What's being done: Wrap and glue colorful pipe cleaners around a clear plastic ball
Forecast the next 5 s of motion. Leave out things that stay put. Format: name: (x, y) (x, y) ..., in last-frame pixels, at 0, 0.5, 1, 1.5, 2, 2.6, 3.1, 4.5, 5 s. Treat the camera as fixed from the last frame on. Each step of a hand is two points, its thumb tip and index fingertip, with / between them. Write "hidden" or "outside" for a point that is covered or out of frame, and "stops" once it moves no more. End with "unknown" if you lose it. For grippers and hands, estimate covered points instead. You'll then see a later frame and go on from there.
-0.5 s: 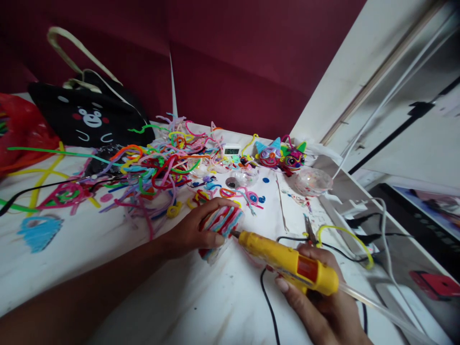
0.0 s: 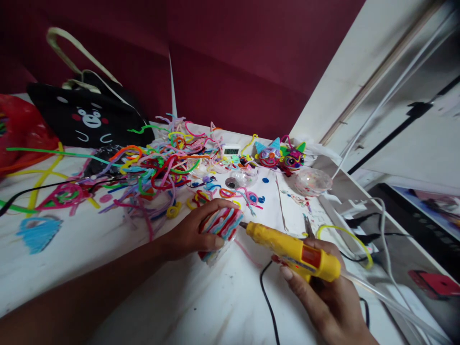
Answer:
clear plastic ball wrapped in striped pipe cleaners: (219, 228) (219, 226) (221, 229) (214, 209) (219, 222) (220, 229) (219, 235) (234, 215) (231, 217)
yellow hot glue gun: (293, 252) (291, 263) (296, 252) (269, 251) (248, 266) (248, 270) stops
light pink pipe cleaner: (244, 251) (242, 250) (243, 251) (230, 240) (237, 249) (242, 240) (244, 236) (258, 211) (262, 217)
left hand: (224, 247)/(235, 211) (222, 246)/(235, 209) (222, 252)/(236, 212) (216, 233)/(221, 194) (214, 245)/(229, 200) (216, 251)/(234, 206) (214, 253)/(238, 213) (233, 233)/(238, 190) (236, 236)/(236, 195)
right hand: (287, 270)/(290, 251) (284, 280)/(292, 260) (290, 267)/(295, 252) (265, 268)/(268, 258) (254, 261)/(252, 240) (244, 236)/(246, 240) (234, 239)/(247, 237) (246, 227)/(261, 199) (242, 239)/(258, 204)

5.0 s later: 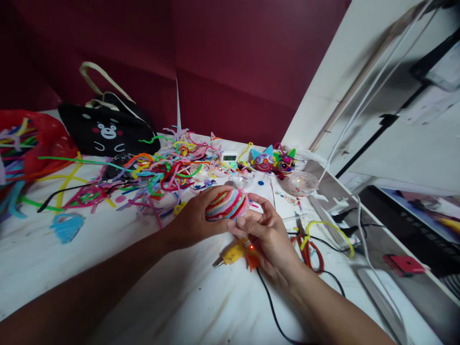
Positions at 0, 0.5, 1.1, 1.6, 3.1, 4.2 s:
clear plastic ball wrapped in striped pipe cleaners: (229, 207) (231, 208) (229, 206) (228, 207) (209, 199) (219, 206)
yellow hot glue gun: (243, 252) (243, 252) (243, 252) (243, 252) (251, 240) (276, 241)
light pink pipe cleaner: (252, 205) (254, 203) (251, 197) (249, 197) (228, 220) (236, 231)
left hand: (233, 222)/(233, 191) (232, 221)/(235, 194) (231, 220)/(233, 194) (233, 219)/(234, 195) (208, 200)/(210, 182) (224, 222)/(223, 195)
right hand: (237, 219)/(251, 197) (237, 220)/(253, 201) (236, 218)/(251, 202) (237, 218)/(250, 202) (267, 257)/(264, 257) (272, 255)/(279, 242)

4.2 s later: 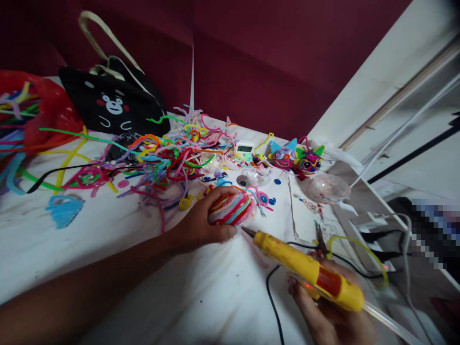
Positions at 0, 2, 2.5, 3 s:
yellow hot glue gun: (305, 269) hidden hidden (315, 274)

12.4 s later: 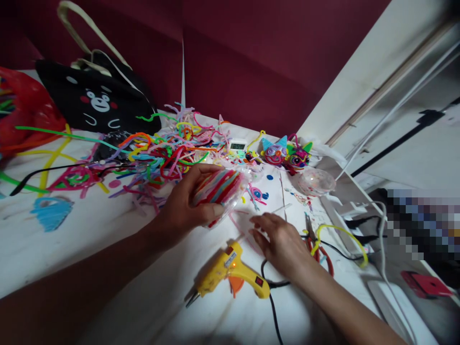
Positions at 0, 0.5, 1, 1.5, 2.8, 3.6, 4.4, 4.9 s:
clear plastic ball wrapped in striped pipe cleaners: (218, 192) (217, 190) (224, 197) (233, 230) (244, 228) (232, 193) stops
light pink pipe cleaner: (235, 219) (245, 208) (261, 188) (264, 185) (288, 198) (259, 205) (255, 205) (248, 206)
left hand: (222, 209)/(221, 175) (220, 204)/(219, 172) (211, 209)/(225, 170) (195, 216)/(245, 192) (234, 248)/(258, 218) (240, 214)/(240, 181) (239, 216)/(239, 181) (234, 214)/(236, 181)
right hand: (254, 231)/(248, 226) (256, 191)/(252, 193) (269, 174)/(265, 167) (280, 167)/(275, 164) (322, 151)/(321, 157) (260, 211)/(263, 204) (256, 208)/(271, 197) (252, 210)/(263, 208)

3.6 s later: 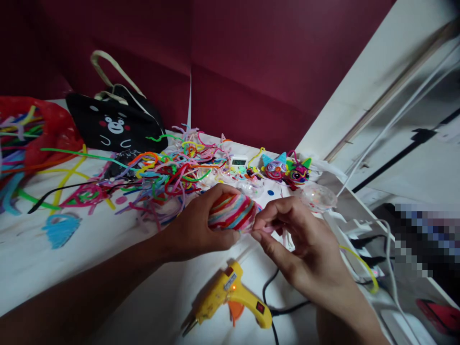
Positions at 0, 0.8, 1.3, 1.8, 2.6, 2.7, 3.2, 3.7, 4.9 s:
light pink pipe cleaner: (257, 226) (254, 227) (247, 227) (254, 224) (259, 220) (259, 220) (259, 221) (258, 218) (260, 216)
left hand: (239, 235)/(240, 201) (239, 236)/(239, 201) (234, 233)/(237, 201) (228, 231)/(237, 199) (228, 234)/(239, 198) (228, 234)/(238, 199) (226, 233)/(238, 198) (227, 232)/(237, 196) (227, 236)/(240, 200)
right hand: (259, 233)/(260, 226) (255, 229)/(268, 219) (251, 231)/(261, 229) (257, 229)/(260, 227) (259, 221)/(258, 228) (258, 221)/(258, 229) (257, 224)/(257, 229) (250, 222)/(253, 224) (250, 235)/(264, 217)

